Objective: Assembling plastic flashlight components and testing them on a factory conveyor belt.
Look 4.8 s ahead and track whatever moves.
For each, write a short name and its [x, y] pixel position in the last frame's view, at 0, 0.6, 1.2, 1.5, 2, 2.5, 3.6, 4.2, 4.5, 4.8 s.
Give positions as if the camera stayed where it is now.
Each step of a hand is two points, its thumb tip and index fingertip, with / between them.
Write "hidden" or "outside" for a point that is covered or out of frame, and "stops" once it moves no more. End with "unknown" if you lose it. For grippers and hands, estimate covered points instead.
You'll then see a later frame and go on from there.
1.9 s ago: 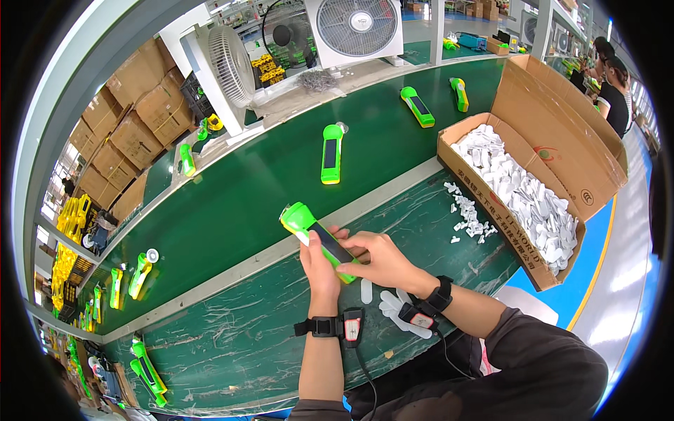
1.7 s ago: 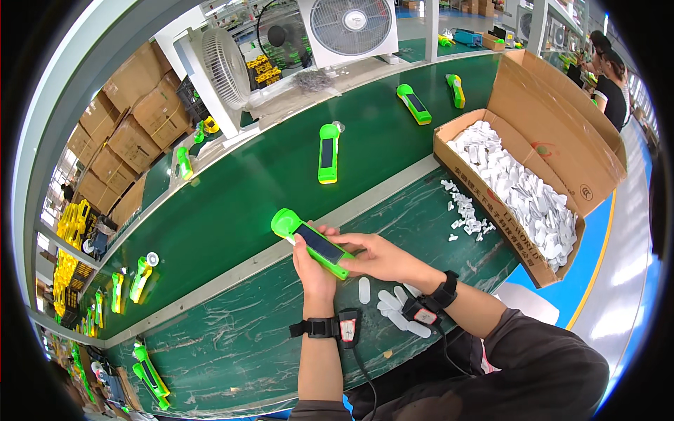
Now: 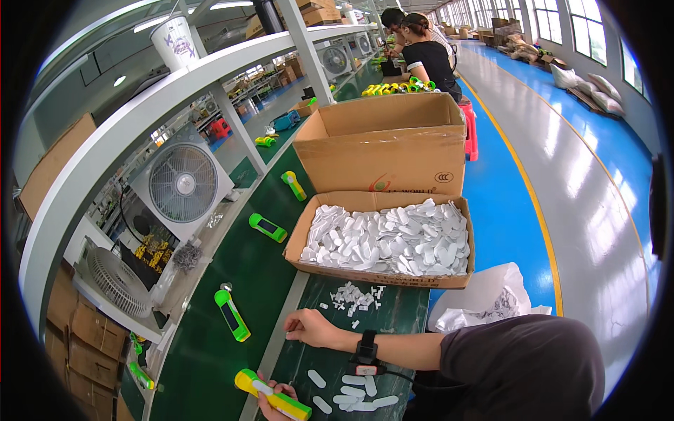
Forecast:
green and yellow flashlight: [273, 396] [283, 383] [283, 378] [276, 385] [286, 379] [294, 378] [276, 383] [268, 386] [261, 385] [266, 366]
left hand: [258, 392]/[263, 380] [286, 377]/[272, 367] [299, 372]/[281, 357] [295, 378]/[276, 363] [299, 384]/[268, 367] [305, 381]/[276, 362] [301, 377]/[273, 362] [294, 388]/[278, 362] [280, 376]/[269, 361] [261, 385]/[246, 380]
right hand: [287, 334]/[287, 327] [278, 371]/[278, 373] [285, 359]/[288, 365] [282, 369]/[283, 371] [277, 368]/[275, 356] [280, 365]/[277, 355] [276, 366]/[267, 361] [280, 337]/[270, 362] [284, 318]/[264, 353] [274, 338]/[255, 359]

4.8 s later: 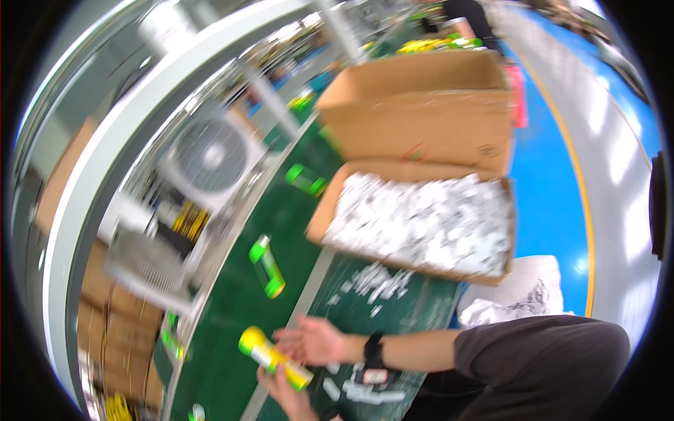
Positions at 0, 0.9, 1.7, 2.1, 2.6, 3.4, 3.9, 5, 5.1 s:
green and yellow flashlight: [275, 358] [238, 313] [241, 306] stops
green and yellow flashlight: hidden hidden hidden hidden outside hidden hidden [280, 362] [278, 359]
left hand: [278, 364]/[265, 356] [246, 315]/[223, 309] [198, 386]/[182, 382] [206, 361]/[195, 356] outside [215, 335]/[200, 329] [205, 389]/[188, 385] [263, 367]/[272, 348] [263, 371]/[267, 350]
right hand: [298, 317]/[277, 336] [297, 313]/[276, 324] [294, 318]/[277, 326] [296, 327]/[280, 334] [304, 310]/[288, 318] [300, 326]/[287, 334] [300, 330]/[285, 336] [289, 366]/[279, 356] [292, 369]/[281, 354]

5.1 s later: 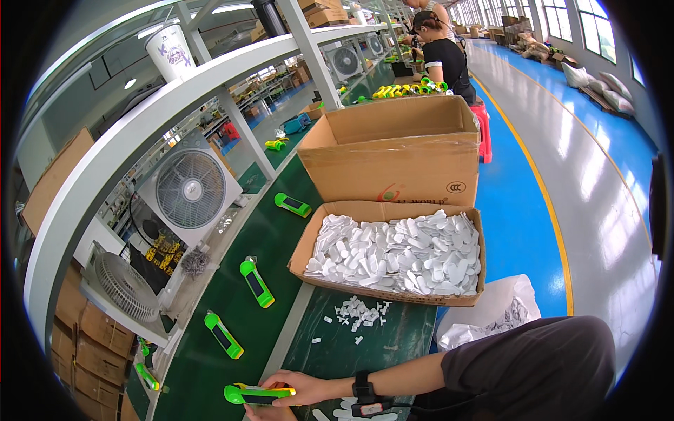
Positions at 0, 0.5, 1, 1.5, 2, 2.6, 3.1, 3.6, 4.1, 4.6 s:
white oval plastic cover: [314, 393] [314, 393] [314, 393] [314, 393] [314, 393] [314, 393] [314, 393] [314, 393] [313, 388] [286, 376]
left hand: [247, 405]/[249, 384] [270, 392]/[258, 380] [260, 397]/[251, 384] [260, 393]/[251, 380] [259, 393]/[251, 381] [255, 395]/[248, 383] [265, 388]/[259, 382] stops
right hand: [276, 402]/[264, 388] [280, 398]/[264, 377] [283, 402]/[271, 381] [281, 382]/[274, 371] [281, 380]/[276, 371] [281, 383]/[278, 377] [286, 386]/[282, 381] [323, 336]/[317, 329] [324, 382]/[313, 378] [299, 379]/[292, 370]

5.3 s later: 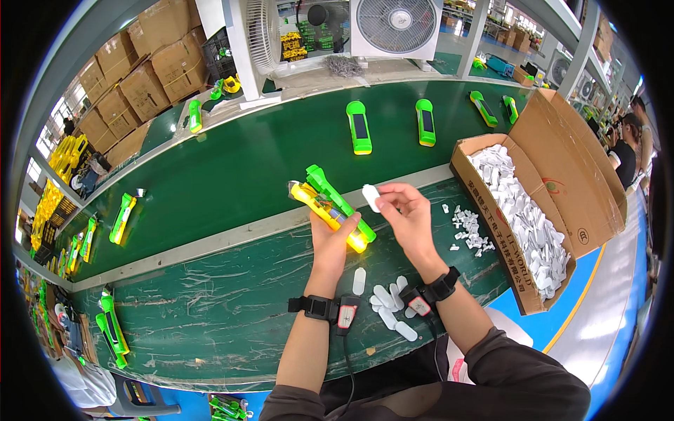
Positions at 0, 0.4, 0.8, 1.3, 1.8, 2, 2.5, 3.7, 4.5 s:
green and yellow flashlight: [335, 209] [327, 207] [329, 202] [329, 204] [331, 203] [332, 203] [333, 203] [321, 210] [315, 202]
white oval plastic cover: [372, 198] [324, 203] [327, 199] [324, 201] [328, 200] [328, 199] [329, 199] [314, 211] [311, 205]
left hand: [356, 215]/[337, 199] [355, 212]/[335, 194] [358, 212]/[334, 192] [361, 214]/[333, 192] [362, 215]/[333, 189] [363, 215]/[334, 188] [364, 215]/[335, 189] [354, 213]/[329, 194] [345, 209]/[319, 191]
right hand: [377, 200]/[379, 193] [337, 207]/[338, 200] [338, 203]/[341, 199] [333, 200]/[336, 199] [338, 199]/[341, 196] [338, 199]/[342, 195] [339, 209]/[342, 197] [328, 224]/[323, 211] [328, 218]/[324, 216]

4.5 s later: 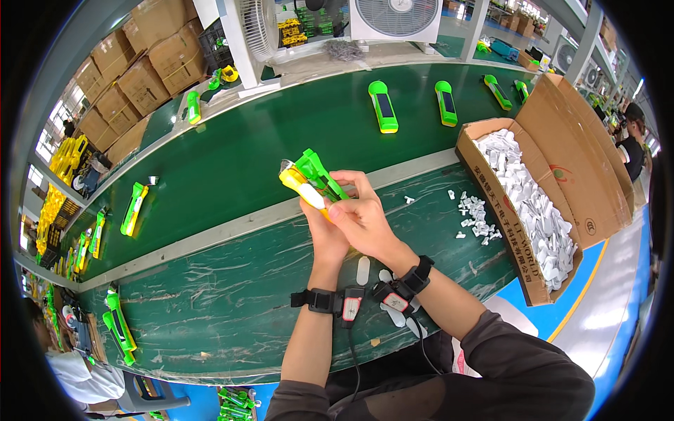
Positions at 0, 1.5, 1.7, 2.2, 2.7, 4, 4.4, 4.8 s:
green and yellow flashlight: [317, 192] [310, 204] [311, 204] [308, 208] [323, 203] [348, 203] stops
white oval plastic cover: [312, 196] [292, 201] [296, 204] [289, 206] [306, 193] [334, 194] stops
small white switch piece: [410, 199] [410, 199] [410, 199] [410, 199] hidden [358, 188] [359, 186] hidden
left hand: [348, 198]/[321, 180] [291, 201]/[308, 192] [298, 198]/[309, 189] [307, 196]/[308, 189] [312, 194]/[322, 188] [363, 213]/[343, 175] stops
right hand: [330, 208]/[326, 206] [329, 223]/[325, 197] [329, 223]/[326, 198] [342, 192]/[346, 184] [393, 196]/[401, 186] [354, 185]/[353, 186] [359, 178]/[353, 170] [355, 181]/[350, 170]

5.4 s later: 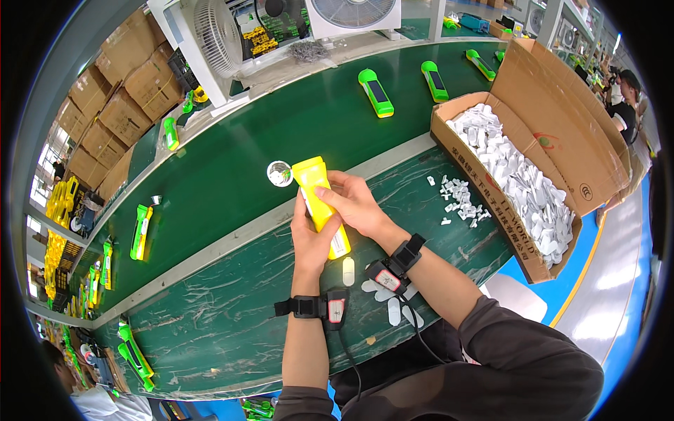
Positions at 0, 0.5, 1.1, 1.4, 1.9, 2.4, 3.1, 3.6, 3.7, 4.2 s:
green and yellow flashlight: [322, 207] [331, 205] [330, 227] [333, 225] [329, 229] [311, 224] [317, 224] [341, 180] [345, 175] [369, 171]
white oval plastic cover: [306, 201] [315, 202] [316, 231] [316, 228] [313, 235] hidden hidden hidden hidden hidden
small white switch piece: hidden hidden hidden hidden [312, 214] [286, 211] [303, 204] [341, 152] [348, 146] [383, 148]
left hand: [339, 216]/[314, 180] [312, 203]/[293, 183] [264, 208]/[292, 189] [278, 203]/[307, 190] [285, 202]/[306, 193] [261, 212]/[287, 199] [261, 210]/[289, 202] [278, 207]/[315, 194] stops
right hand: [317, 190]/[311, 179] [326, 183]/[313, 184] [316, 209]/[305, 219] [317, 206]/[306, 216] [316, 211]/[306, 216] [328, 205]/[307, 215] [334, 241]/[308, 231] [343, 177]/[319, 185] [346, 174]/[324, 180] [358, 171]/[351, 157]

